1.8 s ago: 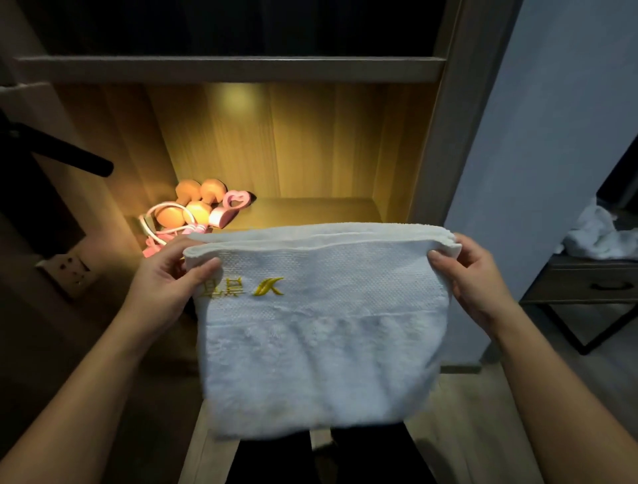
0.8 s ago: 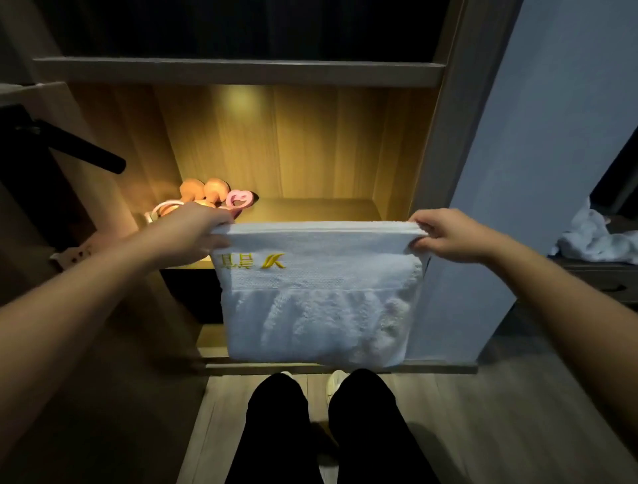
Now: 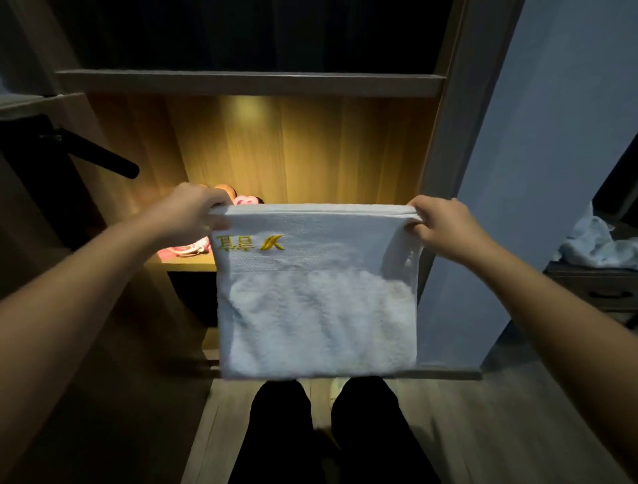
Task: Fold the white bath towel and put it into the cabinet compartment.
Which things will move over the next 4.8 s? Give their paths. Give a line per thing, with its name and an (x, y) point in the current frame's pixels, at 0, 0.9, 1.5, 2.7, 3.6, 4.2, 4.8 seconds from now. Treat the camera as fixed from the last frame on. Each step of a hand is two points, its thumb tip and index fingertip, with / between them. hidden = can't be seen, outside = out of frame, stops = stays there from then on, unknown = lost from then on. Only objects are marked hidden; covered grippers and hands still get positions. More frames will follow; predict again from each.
white bath towel: (318, 289) (329, 470) (331, 462) (330, 444) stops
left hand: (226, 221)/(221, 218) (232, 346)/(231, 332) (249, 360)/(239, 372) (254, 374)/(243, 395) (237, 435)/(229, 448) (325, 442)/(319, 400) (304, 403)/(293, 367)
right hand: (406, 222)/(403, 214) (410, 348)/(421, 348) (386, 351)/(395, 344) (396, 371)/(406, 388) (412, 425)/(423, 444) (341, 459)/(346, 412) (352, 409)/(360, 375)

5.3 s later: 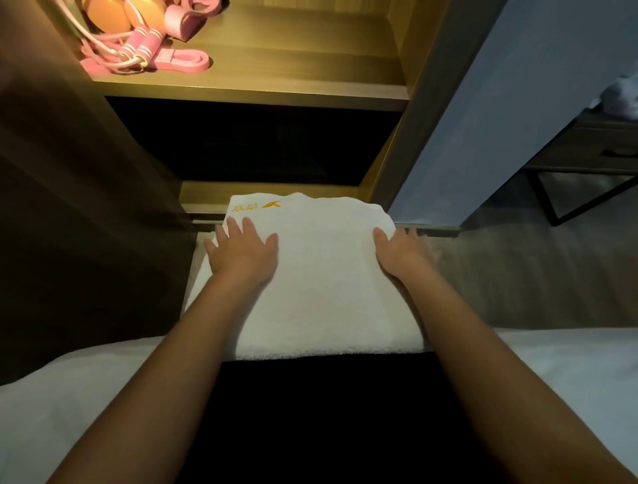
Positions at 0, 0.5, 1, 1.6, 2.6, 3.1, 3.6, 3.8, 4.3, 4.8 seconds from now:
left hand: (269, 232)/(243, 214) (293, 217)/(278, 200) (243, 208)/(222, 190) (269, 213)/(253, 207) (235, 224)/(218, 212) (266, 281)/(255, 249) (301, 348)/(316, 289) (290, 353)/(304, 308) (279, 332)/(289, 298) (250, 337)/(262, 296)
right hand: (377, 229)/(400, 227) (327, 214)/(341, 200) (362, 207)/(381, 199) (348, 214)/(363, 207) (366, 218)/(381, 209) (379, 278)/(386, 247) (345, 346)/(331, 284) (347, 357)/(336, 306) (364, 320)/(343, 285) (388, 320)/(377, 286)

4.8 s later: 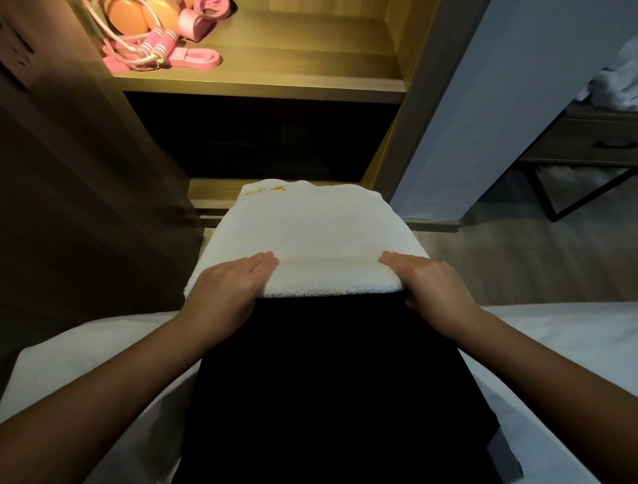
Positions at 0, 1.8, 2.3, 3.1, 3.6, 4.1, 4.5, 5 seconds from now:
white bath towel: (315, 242) (315, 199) (314, 222) (314, 225) (314, 220) (314, 214) (314, 222) (315, 220)
left hand: (259, 302)/(270, 263) (221, 217)/(226, 212) (216, 197)/(219, 211) (293, 278)/(300, 208) (291, 254)/(282, 225) (264, 231)/(250, 215) (241, 274)/(243, 237) (334, 225)/(325, 201)
right hand: (388, 284)/(377, 254) (406, 210)/(404, 210) (403, 202)/(401, 210) (332, 272)/(322, 205) (354, 275)/(339, 223) (371, 253)/(365, 214) (376, 266)/(372, 232) (349, 228)/(346, 199)

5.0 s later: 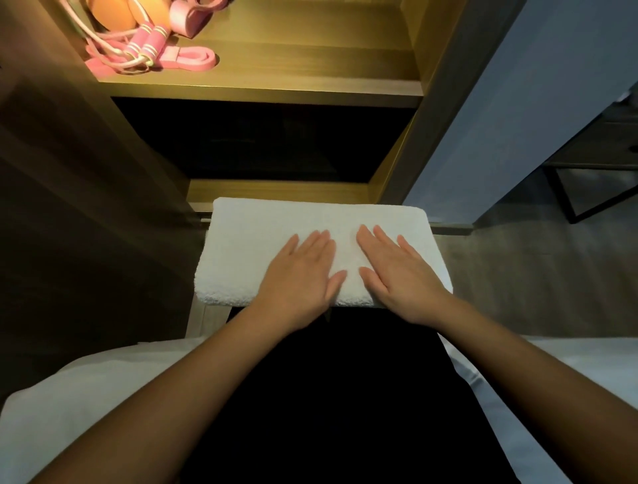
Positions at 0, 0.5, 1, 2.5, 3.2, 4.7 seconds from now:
white bath towel: (322, 253) (323, 251) (318, 254) (319, 268) (322, 275) (323, 255)
left hand: (343, 264)/(333, 232) (323, 250)/(321, 217) (262, 227)/(229, 212) (311, 201)/(299, 220) (289, 203)/(277, 232) (233, 202)/(224, 226)
right hand: (360, 264)/(357, 228) (361, 260)/(354, 236) (375, 229)/(396, 215) (330, 194)/(346, 217) (356, 201)/(363, 219) (409, 210)/(404, 231)

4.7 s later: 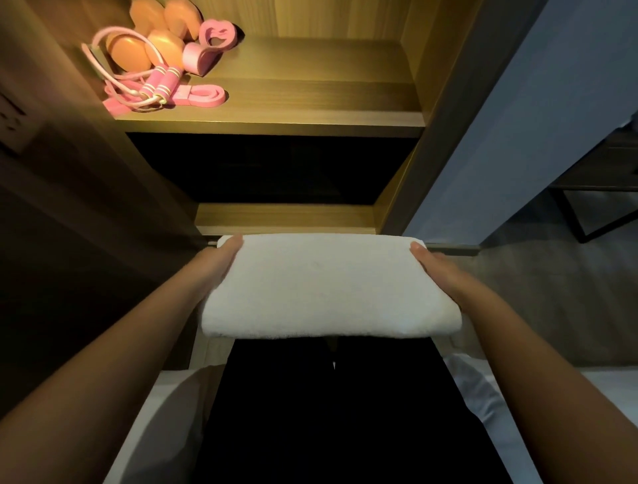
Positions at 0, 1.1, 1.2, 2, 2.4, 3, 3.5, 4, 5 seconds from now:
white bath towel: (328, 285) (325, 282) (326, 283) (325, 279) (318, 279) (315, 279) (320, 278) (325, 276) (326, 276)
left hand: (240, 235)/(231, 257) (329, 317)/(314, 256) (325, 333)/(322, 261) (307, 331)/(316, 286) (307, 329)/(315, 285) (370, 321)/(384, 286) (338, 314)/(351, 292) (292, 332)/(305, 279) (249, 309)/(261, 274)
right hand: (414, 241)/(409, 261) (353, 299)/(356, 254) (346, 320)/(350, 259) (381, 324)/(370, 276) (400, 314)/(399, 271) (414, 318)/(408, 277) (396, 316)/(387, 267) (380, 324)/(369, 288) (338, 319)/(314, 291)

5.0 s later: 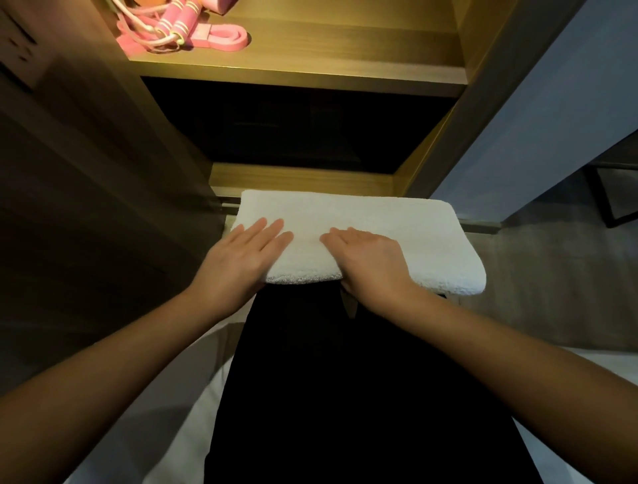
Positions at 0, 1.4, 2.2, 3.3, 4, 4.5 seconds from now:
left hand: (269, 270)/(283, 234) (333, 221)/(313, 196) (342, 228)/(331, 197) (263, 215)/(273, 239) (272, 206)/(268, 235) (258, 188)/(239, 216)
right hand: (360, 285)/(338, 255) (365, 243)/(374, 207) (371, 228)/(387, 200) (432, 235)/(428, 255) (435, 204)/(446, 209) (440, 201)/(441, 217)

